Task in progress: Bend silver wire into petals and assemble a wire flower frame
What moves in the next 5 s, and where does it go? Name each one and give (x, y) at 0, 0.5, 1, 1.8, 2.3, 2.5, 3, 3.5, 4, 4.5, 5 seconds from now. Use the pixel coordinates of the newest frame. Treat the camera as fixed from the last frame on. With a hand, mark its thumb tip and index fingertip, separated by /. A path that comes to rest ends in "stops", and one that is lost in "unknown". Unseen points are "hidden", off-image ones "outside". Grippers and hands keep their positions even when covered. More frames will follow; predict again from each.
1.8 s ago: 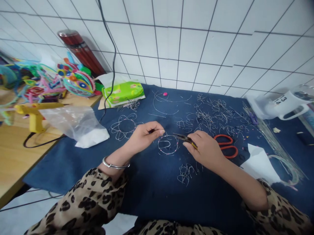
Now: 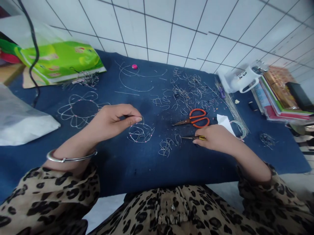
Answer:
yellow-handled pliers: (197, 138) (188, 138) (179, 139) (181, 134) (180, 131) (181, 130) (181, 137) (178, 137) (177, 136) (174, 140) (174, 140)
right hand: (196, 140)/(201, 140) (186, 141)/(190, 139) (178, 141)/(182, 138) (179, 138)/(183, 136) (178, 133)/(181, 131) (178, 133)/(182, 130) (178, 139)/(186, 141) (176, 138)/(187, 142) (176, 139)/(186, 142) (174, 142)/(184, 143) (173, 142)/(182, 143)

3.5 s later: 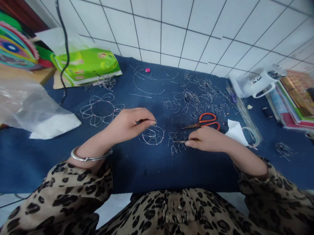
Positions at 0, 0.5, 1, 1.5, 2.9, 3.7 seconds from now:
yellow-handled pliers: (188, 141) (187, 140) (184, 144) (184, 144) (185, 136) (182, 131)
left hand: (154, 122)/(155, 123) (154, 122)/(155, 123) (154, 123)/(155, 124) (153, 123)/(155, 124) (149, 123)/(151, 126) (145, 125)/(148, 127)
right hand: (187, 143)/(197, 147) (186, 143)/(196, 147) (184, 146)/(194, 148) (183, 146)/(191, 147) (184, 136)/(185, 144) (182, 133)/(185, 131)

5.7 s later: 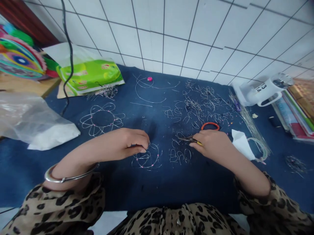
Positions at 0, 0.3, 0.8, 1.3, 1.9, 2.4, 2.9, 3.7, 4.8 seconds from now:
yellow-handled pliers: (194, 140) (194, 143) (198, 145) (198, 145) (190, 146) (190, 145) (190, 142) (181, 144) (176, 143)
bent silver wire petal: hidden hidden hidden hidden hidden hidden (178, 143) (164, 142) (160, 141)
right hand: (192, 143)/(194, 141) (194, 145)/(196, 143) (197, 148)/(204, 148) (197, 148)/(204, 149) (189, 146)/(198, 150) (191, 145)/(201, 152) (189, 143)/(199, 152) (182, 146)/(188, 154) (177, 147)/(179, 149)

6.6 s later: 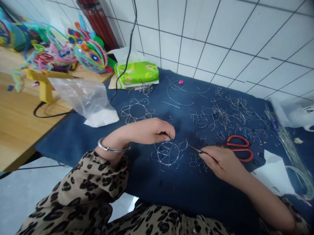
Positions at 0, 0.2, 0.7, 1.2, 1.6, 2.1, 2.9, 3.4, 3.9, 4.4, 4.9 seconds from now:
yellow-handled pliers: (201, 151) (200, 152) (202, 152) (204, 147) (207, 142) (207, 146) (217, 157) (224, 171) stops
round wire flower frame: (168, 153) (168, 148) (173, 140) (174, 141) (175, 142) (174, 142) (174, 138) (175, 136) (177, 134) (182, 136) (184, 136)
bent silver wire petal: (184, 146) (183, 147) (185, 143) (189, 140) (193, 133) (192, 138) (194, 141) (194, 141) (194, 140) (194, 133) (194, 132)
left hand: (168, 137)/(174, 141) (170, 133)/(175, 136) (172, 123)/(176, 124) (173, 124)/(176, 124) (174, 124)/(178, 126) (175, 124)/(178, 126) (173, 121)/(175, 121) (174, 118)/(174, 117) (174, 117)/(175, 116) (177, 120)/(178, 119) (179, 121)/(178, 120)
right hand: (202, 155)/(202, 159) (202, 155)/(201, 159) (203, 155)/(201, 158) (205, 152)/(203, 154) (207, 146)/(205, 149) (207, 148)/(212, 153) (215, 162)/(216, 155) (200, 143)/(199, 142) (195, 140)/(196, 143) (195, 141)/(194, 142) (197, 136)/(196, 138)

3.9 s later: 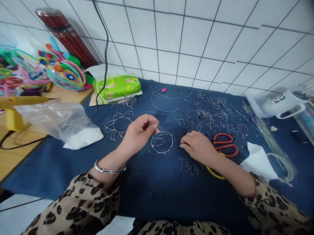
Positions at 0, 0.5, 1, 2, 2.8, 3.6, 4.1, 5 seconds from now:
round wire flower frame: (162, 142) (168, 143) (170, 142) (168, 150) (167, 152) (167, 152) (170, 151) (172, 152)
bent silver wire petal: (180, 145) (177, 139) (177, 138) (177, 143) (172, 142) (173, 140) stops
left hand: (157, 126)/(158, 125) (161, 128)/(162, 127) (163, 129)/(162, 128) (166, 139)/(178, 136) (170, 142)/(167, 143) (168, 142)/(173, 142) stops
right hand: (182, 144)/(184, 147) (181, 146)/(180, 147) (181, 140)/(182, 142) (178, 149)/(180, 150) (178, 153)/(180, 154) (178, 150)/(181, 152) (179, 149)/(181, 150) (184, 137)/(175, 134)

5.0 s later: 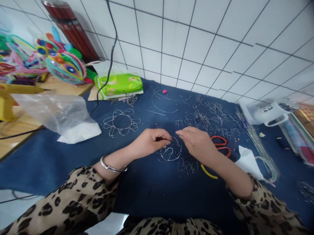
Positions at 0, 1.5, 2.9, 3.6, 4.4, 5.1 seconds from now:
yellow-handled pliers: (205, 166) (205, 166) (205, 166) (205, 166) (203, 163) (211, 160)
right hand: (183, 136)/(175, 134) (175, 135)/(171, 137) (173, 131)/(172, 130) (170, 133)/(171, 132) (208, 174)/(205, 156) (213, 168)/(211, 158)

